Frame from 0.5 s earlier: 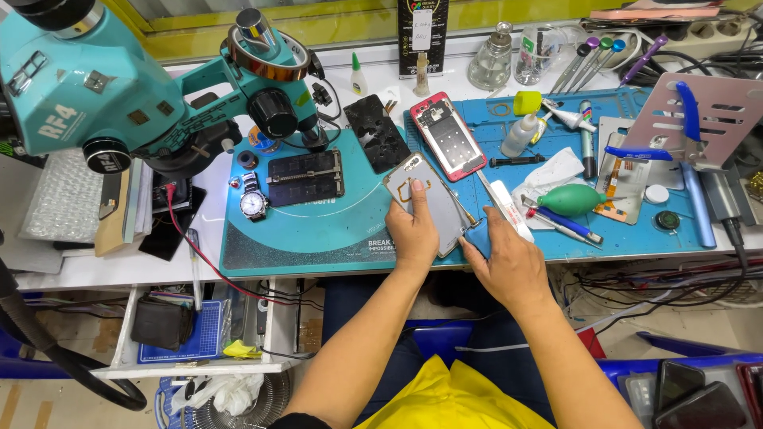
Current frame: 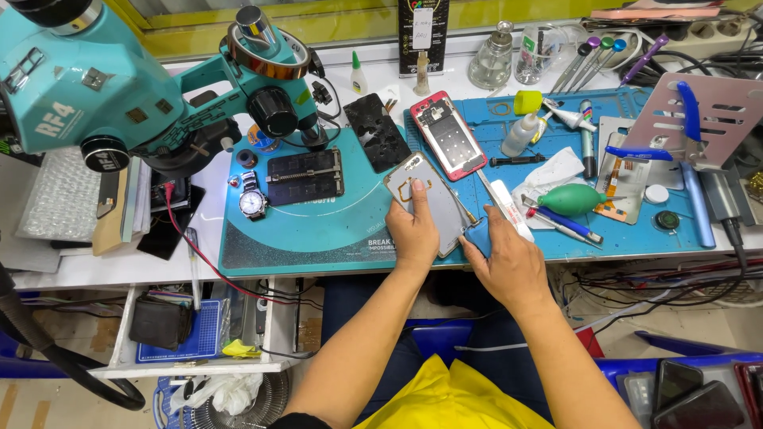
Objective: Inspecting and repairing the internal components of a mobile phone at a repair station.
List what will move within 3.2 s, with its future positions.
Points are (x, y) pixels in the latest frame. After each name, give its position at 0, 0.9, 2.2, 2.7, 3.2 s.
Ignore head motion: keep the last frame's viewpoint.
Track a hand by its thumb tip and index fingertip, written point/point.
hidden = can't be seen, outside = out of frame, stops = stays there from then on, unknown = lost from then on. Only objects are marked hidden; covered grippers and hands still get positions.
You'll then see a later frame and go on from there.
left hand: (416, 184)/(425, 196) (420, 185)/(428, 196) (404, 177)/(412, 186) (407, 178)/(413, 184) (411, 183)/(420, 187)

